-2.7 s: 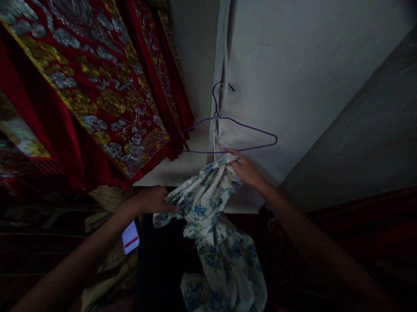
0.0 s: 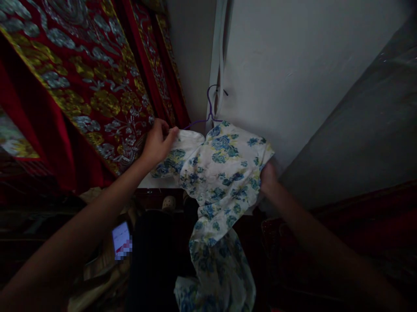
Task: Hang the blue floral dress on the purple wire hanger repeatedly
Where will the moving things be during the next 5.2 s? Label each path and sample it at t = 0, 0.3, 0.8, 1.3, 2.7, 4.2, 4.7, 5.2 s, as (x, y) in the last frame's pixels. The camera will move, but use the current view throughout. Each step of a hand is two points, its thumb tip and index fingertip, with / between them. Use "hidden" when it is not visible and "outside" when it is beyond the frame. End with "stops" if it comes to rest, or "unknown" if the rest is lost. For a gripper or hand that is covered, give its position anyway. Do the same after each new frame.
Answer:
blue floral dress: (214, 208) (222, 199) (182, 241) (204, 212) (209, 213) (215, 218) (212, 217) (218, 267)
purple wire hanger: (211, 121) (205, 113) (161, 146) (234, 137) (225, 135) stops
left hand: (175, 129)/(170, 128) (184, 133)/(181, 133) (168, 121)/(189, 134) (186, 170)/(192, 181) (196, 221)/(171, 202) (181, 136)/(181, 136) (174, 191)/(175, 193) (218, 217)/(223, 213)

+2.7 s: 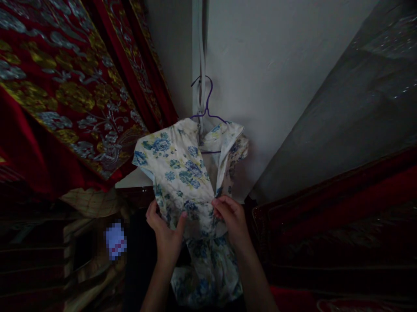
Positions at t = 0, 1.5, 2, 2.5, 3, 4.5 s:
blue floral dress: (199, 204) (202, 208) (202, 207) (205, 252) (208, 242) (202, 219)
purple wire hanger: (208, 126) (208, 126) (208, 126) (208, 126) (208, 126) (218, 132)
left hand: (187, 212)/(162, 197) (162, 128)/(162, 129) (165, 186)/(166, 187) (206, 206)/(210, 202) (189, 188)/(213, 192) (173, 134)/(185, 123)
right hand: (213, 199)/(214, 209) (212, 174)/(212, 187) (202, 204)/(203, 220) unknown

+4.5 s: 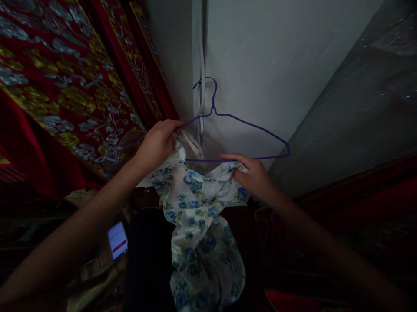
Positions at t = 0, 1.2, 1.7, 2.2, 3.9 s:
blue floral dress: (201, 224) (209, 208) (210, 205) (221, 202) (202, 210)
purple wire hanger: (218, 134) (205, 120) (211, 119) (222, 98) (190, 130)
left hand: (172, 137)/(184, 126) (164, 130)/(174, 129) (169, 126)/(168, 139) (184, 107)/(192, 119) (179, 174)/(179, 184)

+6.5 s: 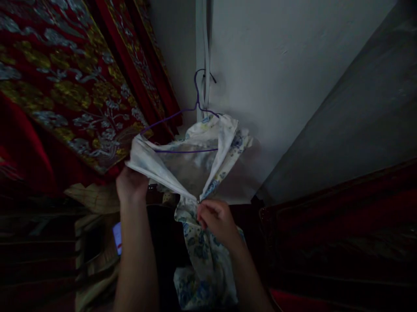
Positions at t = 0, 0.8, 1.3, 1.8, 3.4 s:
blue floral dress: (195, 206) (205, 235) (214, 253) (209, 237) (208, 222)
purple wire hanger: (194, 126) (194, 126) (194, 126) (194, 126) (212, 131)
left hand: (129, 157)/(136, 161) (209, 205)/(214, 212) (215, 195)/(224, 189) (194, 209)/(196, 213) (155, 159)/(163, 155)

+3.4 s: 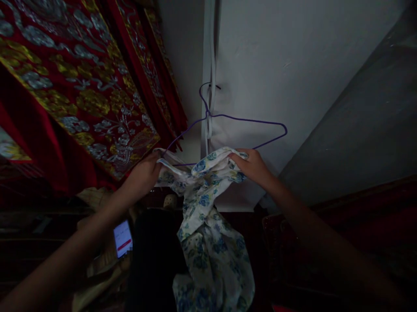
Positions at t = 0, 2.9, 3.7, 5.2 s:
blue floral dress: (210, 227) (203, 205) (206, 216) (205, 210)
purple wire hanger: (216, 137) (231, 130) (210, 129) (210, 129)
left hand: (160, 163)/(168, 159) (186, 173)/(195, 177) (182, 209)/(184, 203) (215, 230)/(216, 236)
right hand: (229, 154)/(230, 162) (252, 166)/(260, 148) (220, 201)/(225, 189) (232, 153)/(230, 163)

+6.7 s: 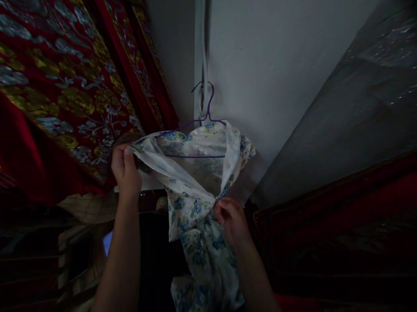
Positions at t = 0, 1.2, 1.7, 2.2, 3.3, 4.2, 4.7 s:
blue floral dress: (199, 212) (214, 256) (216, 233) (203, 228) (219, 199) (219, 192) (228, 207)
purple wire hanger: (203, 134) (203, 134) (203, 134) (203, 134) (209, 121) (213, 115) (190, 118)
left hand: (129, 147)/(133, 151) (210, 209)/(215, 209) (203, 229)/(195, 229) (153, 196)/(156, 194) (163, 137)/(169, 135) (133, 137)/(150, 134) (156, 141)/(172, 135)
right hand: (217, 201)/(218, 215) (225, 201)/(202, 204) (227, 194)/(239, 194) (214, 157)/(213, 160) unknown

